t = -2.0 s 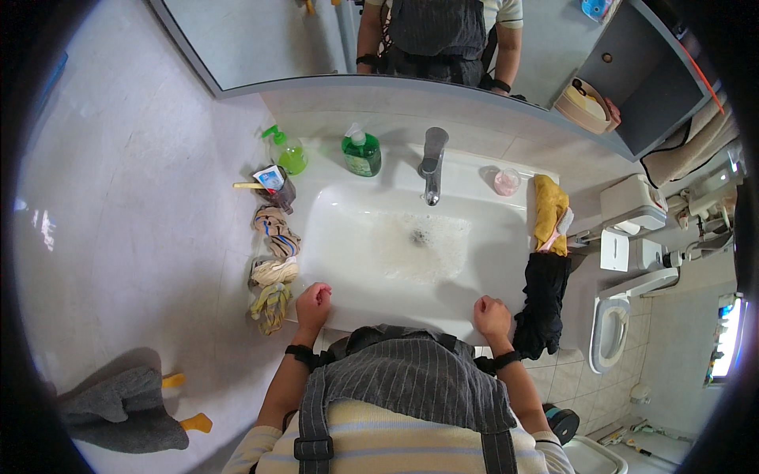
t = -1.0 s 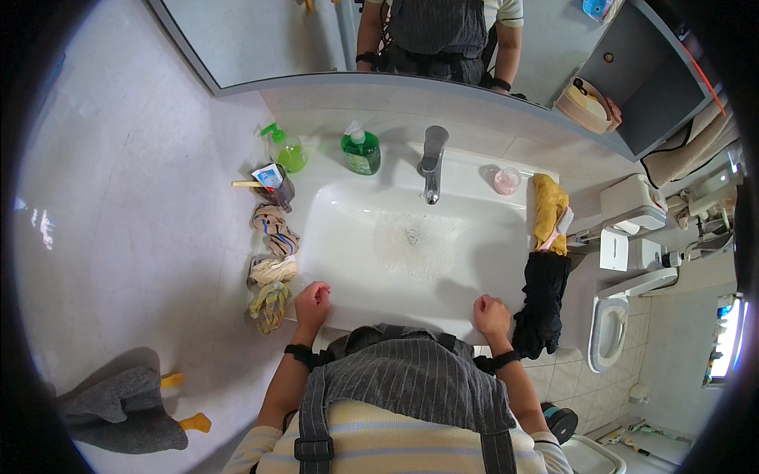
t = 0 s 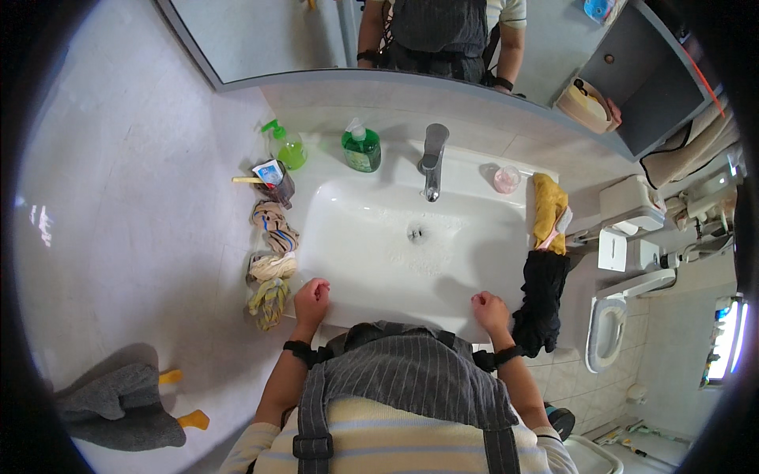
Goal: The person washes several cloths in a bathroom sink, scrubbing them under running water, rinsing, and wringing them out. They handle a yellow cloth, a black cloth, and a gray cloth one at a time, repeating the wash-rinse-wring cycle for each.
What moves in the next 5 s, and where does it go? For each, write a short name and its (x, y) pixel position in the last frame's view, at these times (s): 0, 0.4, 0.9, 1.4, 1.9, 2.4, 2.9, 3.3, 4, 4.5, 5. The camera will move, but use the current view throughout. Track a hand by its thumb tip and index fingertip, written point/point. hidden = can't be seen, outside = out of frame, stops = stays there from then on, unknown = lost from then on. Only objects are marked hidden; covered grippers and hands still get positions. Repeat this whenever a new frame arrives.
left hand: (323, 286)/(326, 286) (322, 285)/(324, 284) (324, 286)/(326, 286) (325, 285)/(327, 285) (323, 285)/(326, 286) (324, 284)/(326, 285) (323, 287)/(325, 286) (324, 284)/(327, 284) (323, 284)/(325, 285) (322, 282)/(321, 279) (293, 274)/(276, 257)
right hand: (476, 299)/(479, 299) (432, 163)/(418, 171) (474, 171)/(466, 166) (438, 214)/(430, 207) (449, 160)/(449, 136) (455, 202)/(448, 183) (454, 322)/(454, 310) (457, 193)/(450, 187) (435, 135)/(426, 145) (425, 154)/(426, 174) (456, 252)/(451, 254)

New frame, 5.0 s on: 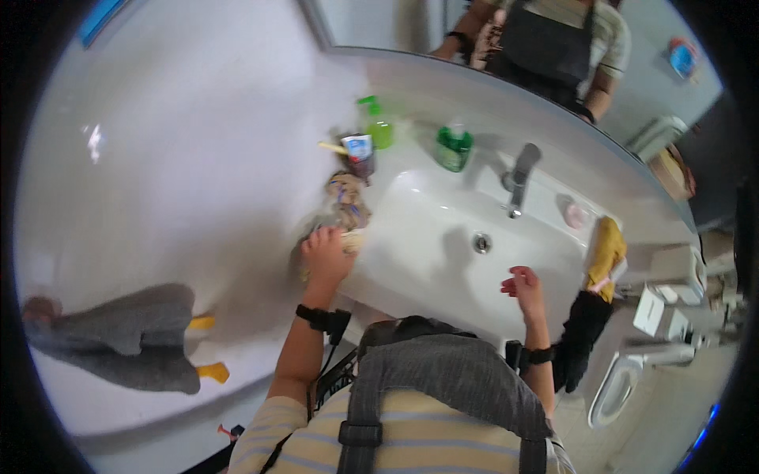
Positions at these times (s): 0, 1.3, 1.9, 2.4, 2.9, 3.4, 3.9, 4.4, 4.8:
cream-colored cloth: (342, 241) (406, 250) (492, 244) (489, 248) (498, 246) (496, 245) (492, 251) (490, 255) (499, 240)
left hand: (353, 251)/(340, 230) (404, 243)/(401, 232) (497, 227)/(496, 222) (497, 236)/(493, 234) (504, 229)/(503, 228) (491, 227)/(495, 225) (489, 232)/(497, 238) (486, 237)/(488, 238) (467, 217)/(471, 217)
right hand: (515, 270)/(509, 270) (465, 261)/(465, 247) (518, 186)/(507, 186) (522, 168)/(514, 177) (528, 161)/(517, 168) (496, 241)/(505, 227) (509, 243)/(510, 230) (498, 243)/(493, 248) (532, 242)/(523, 239)

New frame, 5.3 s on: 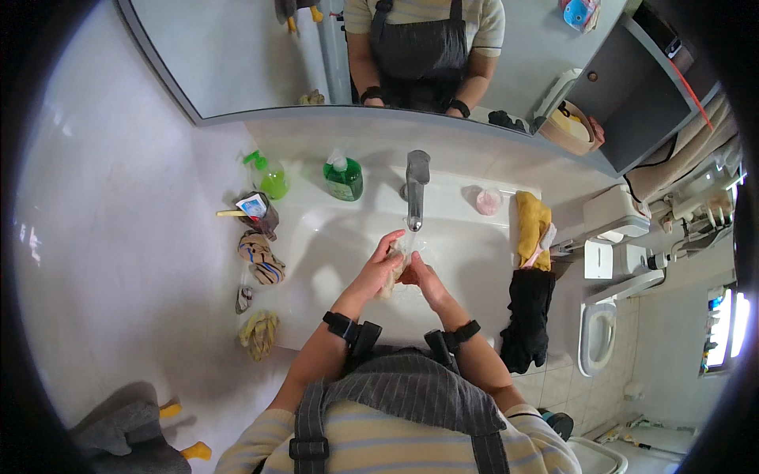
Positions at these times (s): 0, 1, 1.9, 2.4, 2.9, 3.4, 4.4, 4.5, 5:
cream-colored cloth: (395, 265) (405, 269) (409, 280) (406, 279) (428, 261) (425, 266) (418, 269) (417, 274) (422, 264)
left hand: (401, 255)/(404, 231) (370, 288)/(365, 273) (346, 300)/(350, 294) (340, 299)/(348, 293) (338, 303)/(344, 298) (337, 303)/(344, 300) (331, 302)/(338, 298) stops
right hand: (410, 258)/(395, 267) (429, 270)/(432, 257) (442, 270)/(441, 252) (426, 278)/(418, 263) (417, 280)/(413, 273) (408, 302)/(393, 288) (419, 295)/(414, 277) (409, 306)/(401, 291) (410, 304)/(401, 291)

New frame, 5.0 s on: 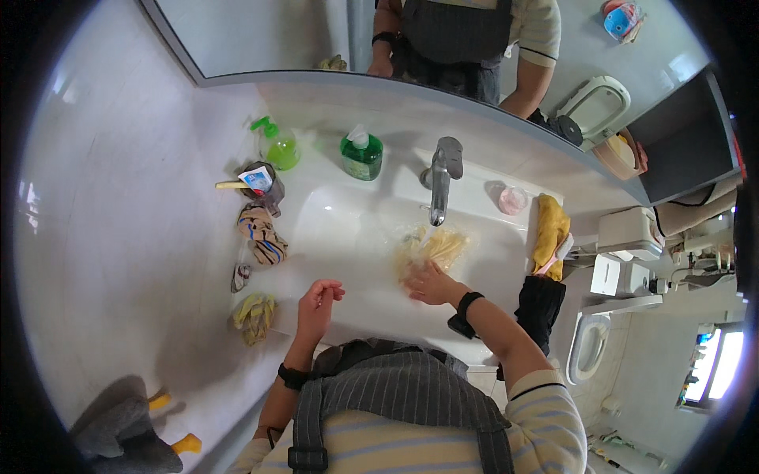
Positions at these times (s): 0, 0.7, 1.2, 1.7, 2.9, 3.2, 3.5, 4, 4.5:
cream-colored cloth: (432, 255) (427, 267) (421, 270) (436, 261) (428, 266) (424, 275) (435, 259) (424, 250) (436, 246)
left hand: (330, 287)/(338, 286) (337, 288)/(344, 286) (337, 289)/(344, 286) (340, 290)/(346, 287) (342, 291)/(349, 289) (339, 290)/(347, 288) (339, 288)/(346, 287) (364, 290)/(361, 265) (423, 268)/(427, 245)
right hand: (413, 294)/(405, 280) (427, 266)/(428, 254) (424, 298)/(413, 259) (435, 277)/(429, 271) (435, 275)/(431, 249) (437, 269)/(431, 252) (446, 260)/(459, 244) (431, 266)/(432, 255) (445, 255)/(451, 246)

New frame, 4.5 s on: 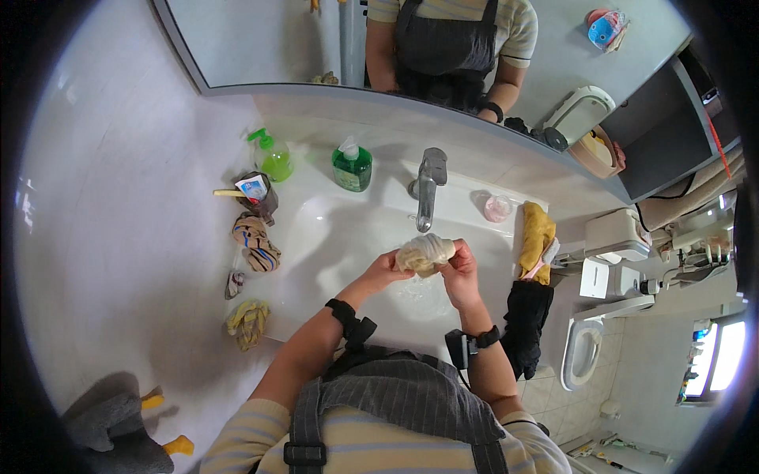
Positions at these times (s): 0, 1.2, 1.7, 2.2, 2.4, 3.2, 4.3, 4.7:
cream-colored cloth: (425, 254) (390, 268) (387, 309) (406, 306) (408, 316) hidden (248, 234) (244, 239)
left hand: (413, 276)/(416, 254) (401, 272)/(405, 256) (407, 314)/(397, 307) (402, 293)/(408, 281) (405, 299)/(413, 291) (387, 288)/(383, 283) (259, 251)/(232, 236) (241, 280)/(226, 270)
right hand: (434, 261)/(439, 253) (428, 211)/(425, 190) (400, 297)/(391, 283) (391, 308)/(395, 306) (395, 310)/(398, 304) (391, 287)/(394, 280) (417, 309)/(412, 307) (433, 309)/(429, 306)

